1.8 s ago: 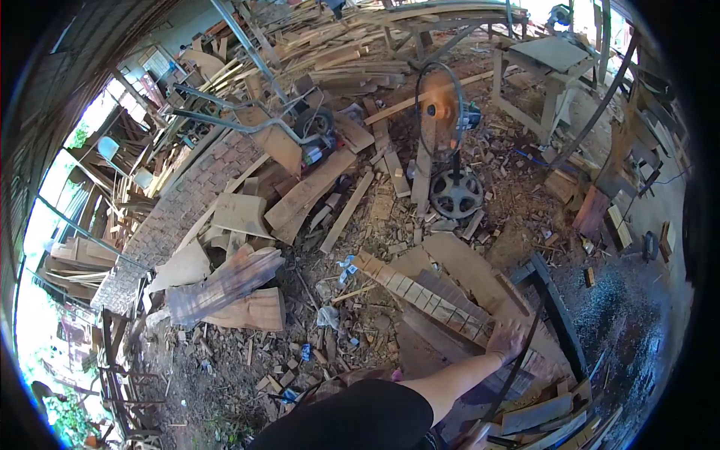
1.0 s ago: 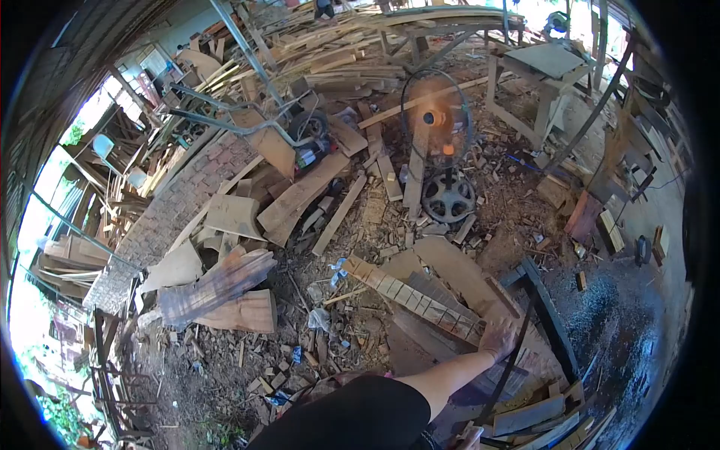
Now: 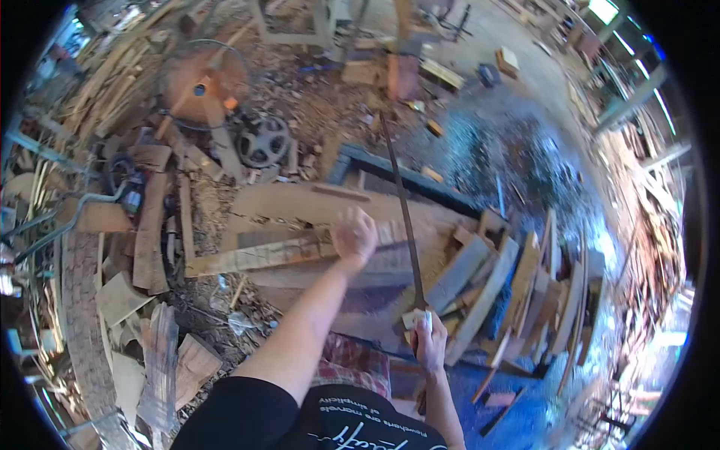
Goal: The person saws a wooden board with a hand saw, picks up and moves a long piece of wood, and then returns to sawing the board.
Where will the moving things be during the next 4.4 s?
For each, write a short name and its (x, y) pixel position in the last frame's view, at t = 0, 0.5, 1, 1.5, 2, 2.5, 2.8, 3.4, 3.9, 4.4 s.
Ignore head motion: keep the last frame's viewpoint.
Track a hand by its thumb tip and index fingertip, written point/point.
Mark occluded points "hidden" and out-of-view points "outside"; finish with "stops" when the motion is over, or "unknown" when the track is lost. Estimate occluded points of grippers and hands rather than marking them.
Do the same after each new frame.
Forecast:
hand saw with white handle: (408, 231) (418, 268) (383, 259) (378, 260) (384, 238) (382, 235) (387, 251) (379, 241) (383, 250) (386, 272)
left hand: (367, 216)/(361, 219) (339, 226)/(333, 230) (363, 218)/(357, 222) (357, 214)/(354, 222) (359, 211)/(352, 210) stops
right hand: (422, 316)/(416, 324) (428, 342)/(420, 352) (395, 330)/(394, 341) (390, 322)/(394, 329) (394, 298)/(398, 305) (394, 295)/(397, 303) (399, 302)/(402, 308) (387, 299)/(391, 305) (389, 311)/(392, 317) (392, 328)/(394, 329)

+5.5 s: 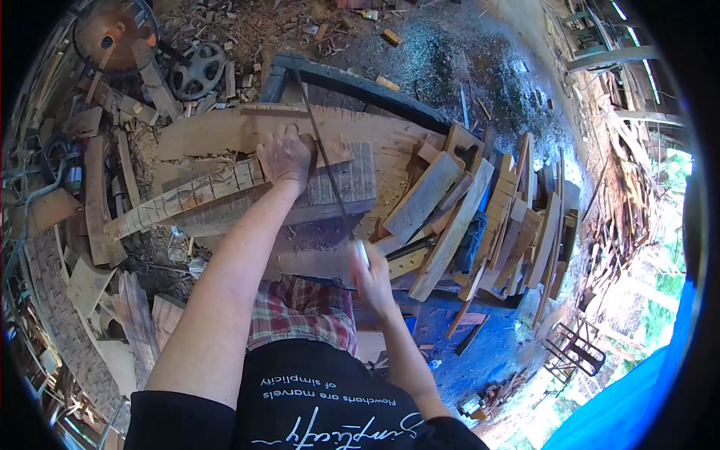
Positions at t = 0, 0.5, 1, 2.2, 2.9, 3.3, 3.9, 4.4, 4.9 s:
hand saw with white handle: (331, 174) (326, 163) (323, 155) (338, 194) (325, 163) (320, 158) (337, 208) (342, 221) (338, 215)
right hand: (353, 259)/(354, 266) (343, 238)/(347, 247) (340, 230)/(344, 239) (357, 273)/(355, 281) (345, 248)/(347, 258) (338, 229)/(341, 238) (351, 273)/(351, 273) (359, 288)/(358, 292) (356, 283)/(356, 283)

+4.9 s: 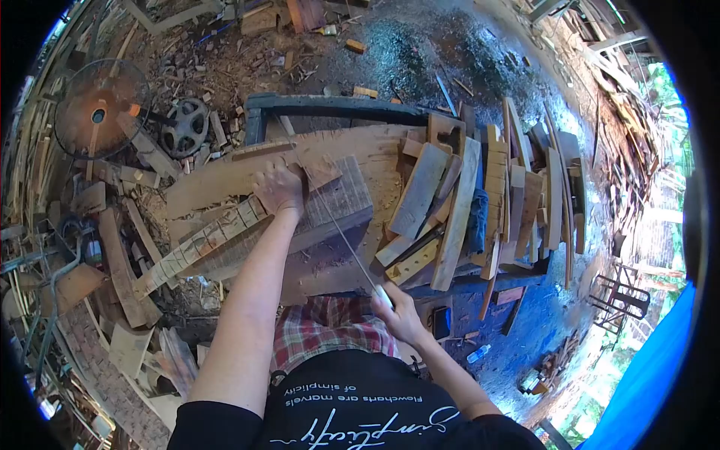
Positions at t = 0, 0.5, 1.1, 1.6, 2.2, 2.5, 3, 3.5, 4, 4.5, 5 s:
hand saw with white handle: (339, 229) (333, 215) (308, 182) (315, 183) (339, 219) (314, 183) (317, 188) (331, 209) (320, 191) (330, 209) (318, 186)
left hand: (286, 165)/(280, 167) (288, 167)/(281, 168) (288, 166)/(280, 169) (288, 168)/(282, 168) (290, 165)/(283, 165) (292, 165)/(284, 164) (289, 165)/(283, 166) (286, 164)/(282, 162) (299, 179)/(292, 177) (292, 172)/(287, 171) (292, 170)/(287, 170)
right hand: (370, 287)/(372, 288) (365, 277)/(368, 281) (343, 235)/(349, 248) (345, 244)/(350, 253) (372, 276)/(374, 290) (350, 248)/(354, 263) (358, 265)/(361, 274) (370, 276)/(375, 290) (356, 253)/(359, 270) (355, 260)/(361, 265) (345, 238)/(354, 248)

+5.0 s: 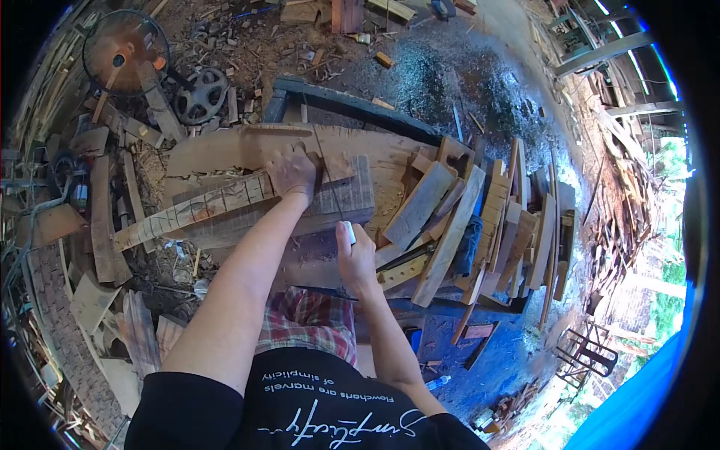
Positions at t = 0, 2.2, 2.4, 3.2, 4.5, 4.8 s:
hand saw with white handle: (328, 174) hidden (401, 158) hidden hidden hidden
curved wooden board with cross cuts: (236, 196) hidden hidden (184, 211) hidden hidden

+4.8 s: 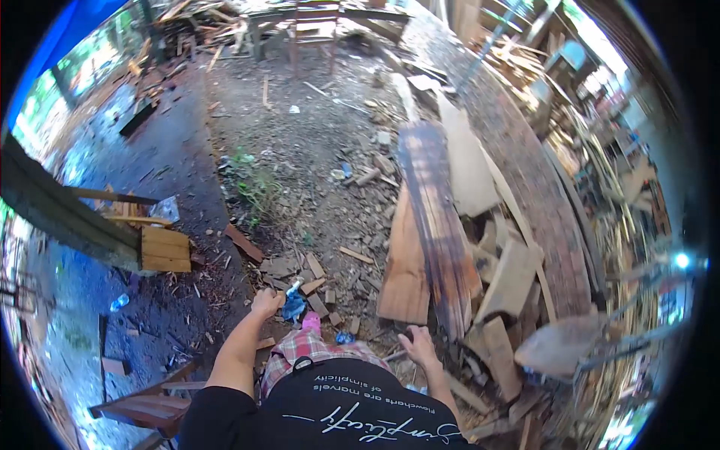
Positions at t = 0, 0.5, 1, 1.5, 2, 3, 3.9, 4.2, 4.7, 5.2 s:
left hand: (281, 299)/(274, 299) (251, 183)/(244, 187) (265, 136)/(261, 137) (262, 93)/(259, 96) (256, 88)/(256, 97) (226, 31)/(225, 31) (201, 18)/(200, 19) (196, 13)/(197, 16) (194, 18)/(194, 20) (202, 25)/(202, 25)
right hand: (399, 341)/(409, 333) (400, 180)/(411, 168) (346, 99)/(346, 99) (313, 72)/(315, 73) (300, 74)/(293, 79) (256, 31)/(257, 33) (212, 17)/(213, 20) (197, 16)/(198, 16) (183, 19)/(184, 17) (185, 7)/(182, 11)

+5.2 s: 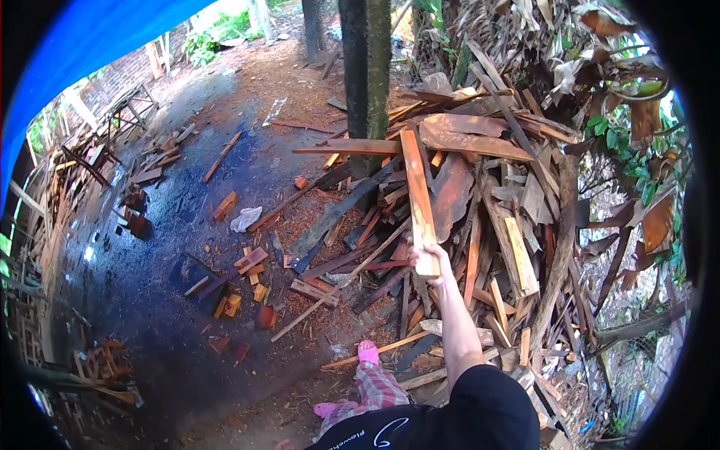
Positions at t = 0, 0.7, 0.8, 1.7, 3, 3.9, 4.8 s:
long orange-brown piece of wood: (419, 200) (353, 343) (326, 354) (189, 424) outside outside hidden
left hand: (286, 430)/(287, 430) outside outside outside outside unknown
right hand: (427, 246)/(410, 241) (357, 368)/(361, 370) (338, 379)/(342, 381) (190, 426)/(190, 421) outside outside unknown

